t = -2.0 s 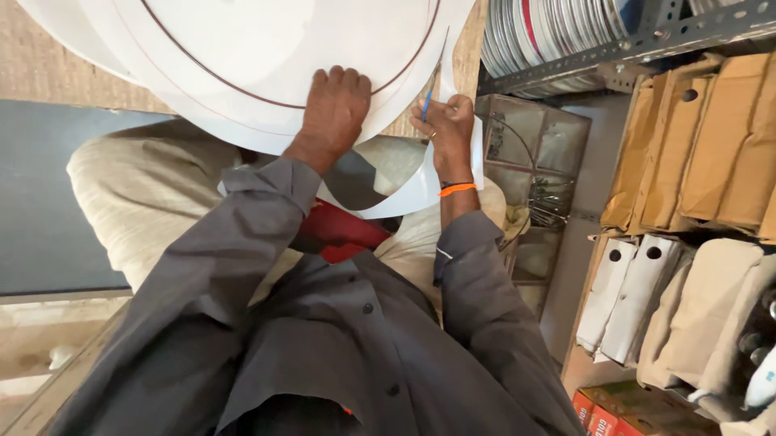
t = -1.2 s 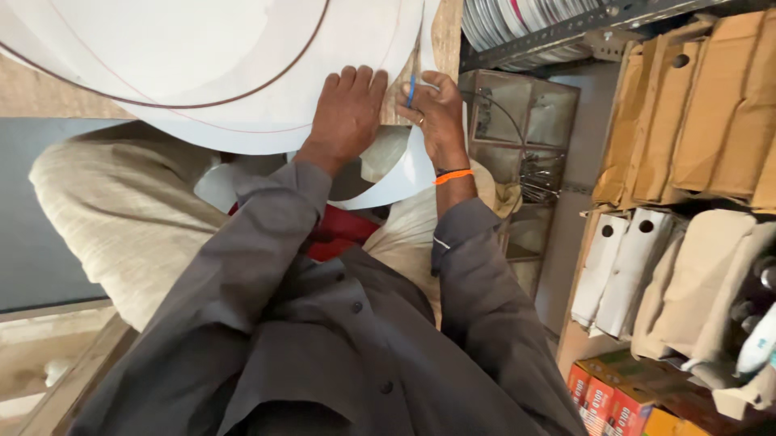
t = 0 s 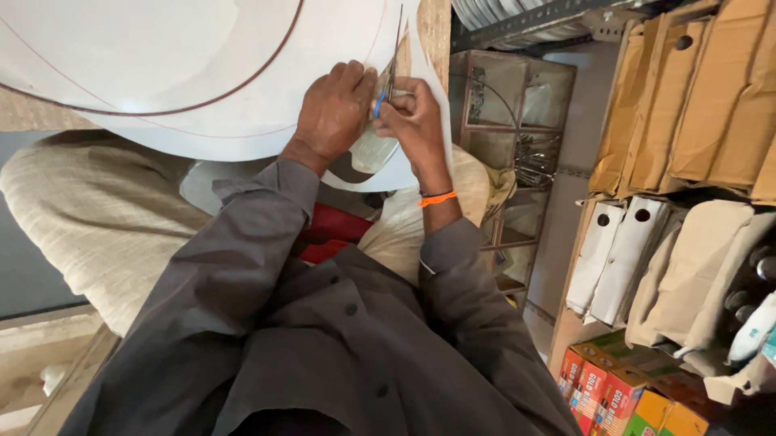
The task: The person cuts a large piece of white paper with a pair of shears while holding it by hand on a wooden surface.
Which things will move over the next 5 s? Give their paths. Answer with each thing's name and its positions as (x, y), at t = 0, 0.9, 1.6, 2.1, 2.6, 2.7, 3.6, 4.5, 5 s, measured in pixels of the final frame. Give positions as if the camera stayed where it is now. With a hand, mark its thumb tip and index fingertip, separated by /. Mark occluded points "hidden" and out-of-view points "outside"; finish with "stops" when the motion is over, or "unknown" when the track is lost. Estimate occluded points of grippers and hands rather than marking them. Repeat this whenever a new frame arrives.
blue-handled shears: (392, 70) (389, 76) (393, 72) (395, 67) (400, 67) (398, 69) (402, 69) (400, 64) (397, 55)
left hand: (367, 99)/(372, 72) (368, 101)/(373, 72) (370, 95)/(371, 82) (365, 101)/(372, 83) (364, 113)/(369, 103) (362, 111)/(369, 96) (360, 119)/(365, 108) (376, 90)/(377, 78) (371, 92)/(368, 87)
right hand: (382, 106)/(392, 85) (378, 111)/(390, 86) (381, 111)/(395, 82) (389, 102)/(400, 78) (391, 97)/(413, 82) (392, 98)/(414, 85) (396, 95)/(422, 93) (397, 93)/(418, 92) (390, 81)/(418, 82)

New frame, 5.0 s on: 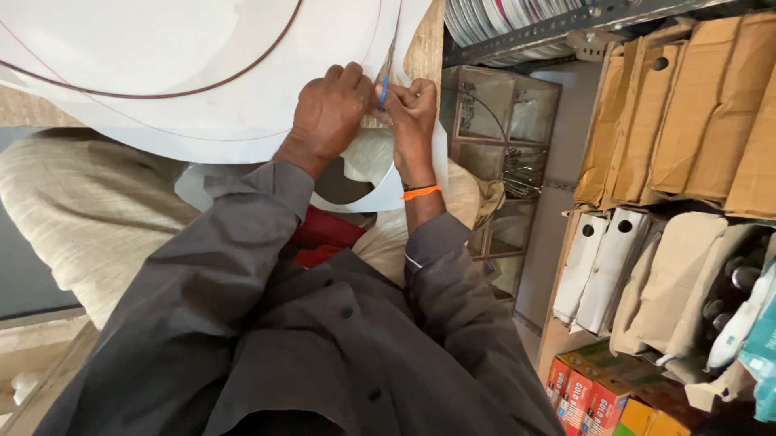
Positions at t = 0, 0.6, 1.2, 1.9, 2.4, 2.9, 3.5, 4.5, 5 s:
left hand: (363, 98)/(361, 94) (350, 108)/(350, 103) (336, 126)/(338, 121) (323, 140)/(322, 135) (353, 99)/(349, 83) (353, 110)/(350, 103) (348, 113)/(345, 111) (330, 126)/(330, 123) (323, 133)/(322, 130)

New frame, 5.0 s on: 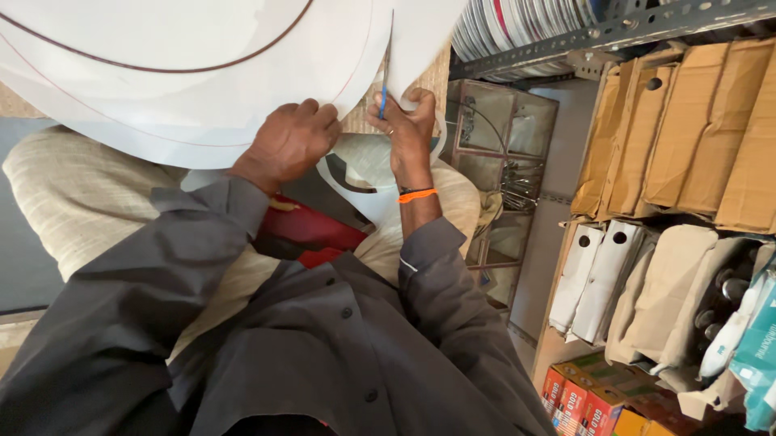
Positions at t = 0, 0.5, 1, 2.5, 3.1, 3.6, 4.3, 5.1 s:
blue-handled shears: (387, 73) (387, 81) (416, 161) outside (409, 62) (371, 74) (361, 35) (357, 38)
large white paper sheet: (206, 61) (200, 46) (202, 41) (163, 1) outside outside stops
left hand: (328, 137)/(328, 134) (346, 92)/(348, 81) (350, 97)/(362, 72) (324, 133)/(319, 124) (296, 68)/(290, 63) (292, 67)/(295, 62) (310, 69)/(299, 69) (304, 74)/(297, 68)
right hand: (381, 97)/(407, 94) (390, 107)/(406, 98) (380, 192)/(387, 175) outside (390, 76)/(399, 53) (382, 103)/(355, 96) (353, 67)/(347, 58) (342, 72)/(345, 58)

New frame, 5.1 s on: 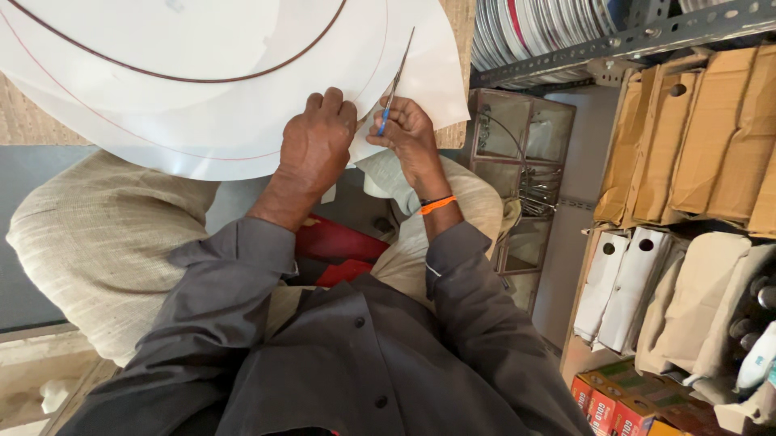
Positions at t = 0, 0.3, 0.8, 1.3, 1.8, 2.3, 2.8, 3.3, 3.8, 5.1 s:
large white paper sheet: (224, 67) (223, 68) (218, 69) (213, 68) (216, 71) (219, 70) (211, 57) (217, 69) (217, 68) (218, 75)
left hand: (349, 126)/(344, 121) (337, 136)/(341, 131) (333, 134)/(336, 130) (350, 119)/(349, 116) (352, 125)/(347, 127) (348, 130)/(343, 135) (321, 133)/(321, 129) (342, 131)/(343, 128) (343, 132)/(342, 131) (344, 133)/(340, 135)
right hand: (380, 119)/(381, 104) (390, 107)/(389, 97) (393, 113)/(390, 98) (383, 122)/(380, 107) (388, 103)/(384, 102) (393, 102)/(388, 98) (379, 124)/(379, 108) (388, 108)/(384, 102) (386, 111)/(385, 100) (391, 99)/(386, 93)

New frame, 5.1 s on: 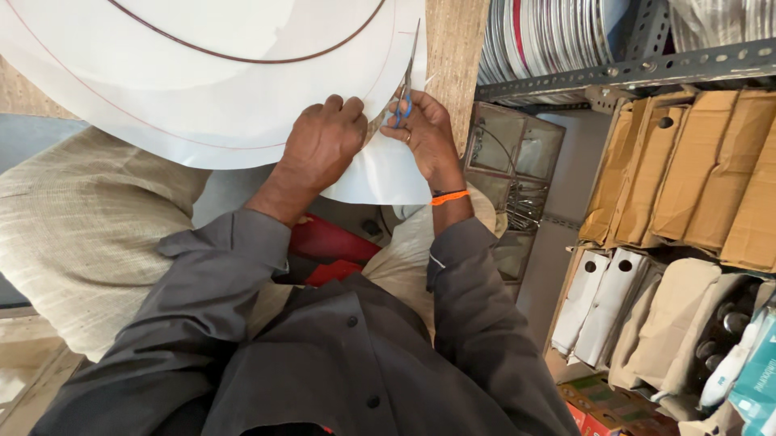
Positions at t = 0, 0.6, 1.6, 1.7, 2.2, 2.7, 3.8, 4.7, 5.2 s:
blue-handled shears: (407, 80) (409, 74) (406, 80) (408, 80) (410, 76) (410, 68) (409, 67) (402, 95) (396, 102)
left hand: (353, 132)/(349, 133) (346, 139)/(344, 137) (351, 127)/(348, 129) (352, 129)/(350, 129) (346, 131)/(346, 132) (340, 134)/(340, 134) (350, 127)/(348, 128) (347, 129)/(349, 124) (353, 129)/(359, 108)
right hand: (401, 102)/(396, 96) (405, 96)/(399, 90) (400, 101)/(394, 96) (401, 102)/(397, 96) (405, 98)/(400, 91) (405, 89)/(400, 82) (403, 88)/(397, 81) (392, 123)/(394, 111) (379, 134)/(385, 121)

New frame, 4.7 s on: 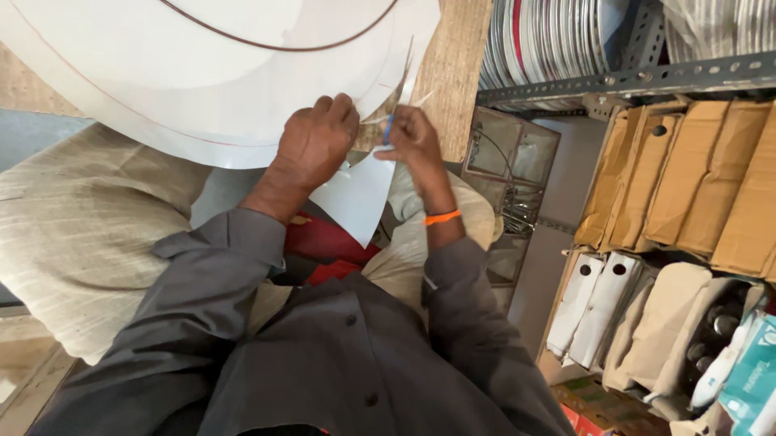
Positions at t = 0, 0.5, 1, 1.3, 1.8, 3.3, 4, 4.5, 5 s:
left hand: (342, 130)/(344, 126) (348, 130)/(355, 110) (346, 132)/(355, 108) (347, 138)/(352, 125) (349, 138)/(350, 131) (334, 137)/(334, 136) (353, 136)/(354, 135) stops
right hand: (387, 125)/(389, 113) (374, 135)/(380, 123) (377, 139)/(381, 123) (384, 130)/(387, 117) (391, 129)/(393, 114) (392, 115)/(404, 99) (387, 108)/(408, 106) (388, 108)/(412, 113) (397, 109)/(419, 106)

